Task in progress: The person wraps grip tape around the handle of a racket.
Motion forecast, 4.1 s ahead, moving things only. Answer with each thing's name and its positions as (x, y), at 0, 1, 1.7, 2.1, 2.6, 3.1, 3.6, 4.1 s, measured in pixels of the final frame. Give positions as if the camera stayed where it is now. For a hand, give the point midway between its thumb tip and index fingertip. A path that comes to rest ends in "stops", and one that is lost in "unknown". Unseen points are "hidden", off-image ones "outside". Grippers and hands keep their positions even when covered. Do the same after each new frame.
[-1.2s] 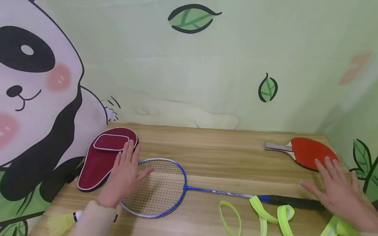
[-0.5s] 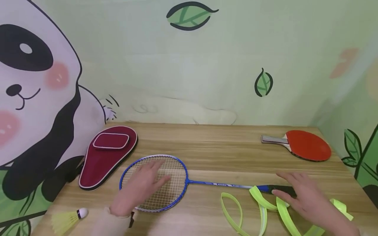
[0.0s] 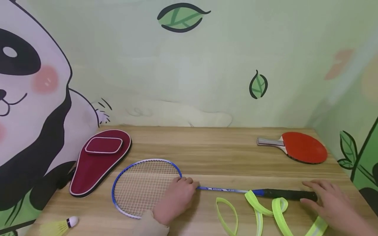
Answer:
blue badminton racket: (216, 189) (208, 156) (178, 142) (161, 135) (152, 135) (147, 134) stops
neon yellow grip tape: (269, 213) (269, 213) (269, 213) (269, 213) (269, 213) (257, 208) (280, 209) hidden
left hand: (191, 183) (208, 170) (231, 142) (214, 134) (205, 129) (198, 127) stops
right hand: (289, 186) (276, 166) (256, 148) (236, 171) (223, 195) (229, 169) (291, 172) unknown

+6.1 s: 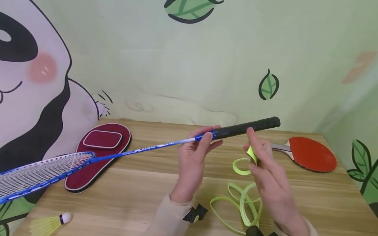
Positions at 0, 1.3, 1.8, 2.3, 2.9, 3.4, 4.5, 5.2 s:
blue badminton racket: (148, 149) (162, 157) (166, 150) (171, 146) (172, 147) (166, 153) (163, 155) (163, 157)
neon yellow grip tape: (245, 190) (240, 191) (237, 175) (241, 170) (243, 169) (237, 170) (237, 191) (238, 188)
left hand: (209, 130) (224, 136) (225, 137) (229, 138) (229, 144) (222, 146) (213, 147) (222, 141)
right hand: (244, 144) (240, 149) (232, 139) (237, 143) (242, 146) (234, 147) (224, 151) (226, 153)

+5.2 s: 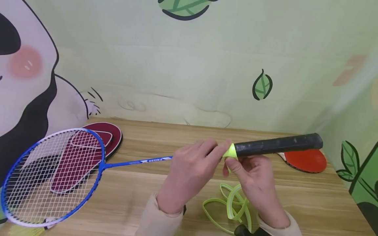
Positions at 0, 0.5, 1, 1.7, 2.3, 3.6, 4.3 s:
neon yellow grip tape: (232, 191) (233, 189) (234, 189) (234, 187) (233, 179) (231, 175) (234, 159)
left hand: (216, 143) (216, 142) (218, 146) (219, 152) (220, 158) (222, 157) (225, 157)

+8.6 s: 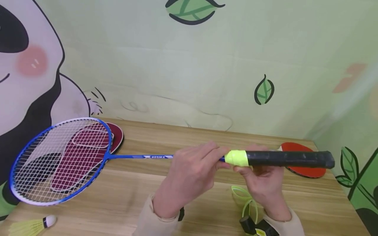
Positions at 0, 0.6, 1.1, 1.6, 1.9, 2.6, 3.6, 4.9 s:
blue badminton racket: (157, 157) (160, 161) (158, 163) (159, 159) (160, 160) (159, 164) (164, 160) (165, 160)
left hand: (225, 155) (225, 157) (223, 158) (224, 162) (225, 161) (221, 163) (230, 162) (231, 160)

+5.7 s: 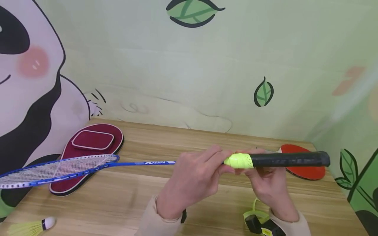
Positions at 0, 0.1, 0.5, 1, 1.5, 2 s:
left hand: (229, 158) (228, 158) (228, 159) (229, 162) (226, 165) (226, 167)

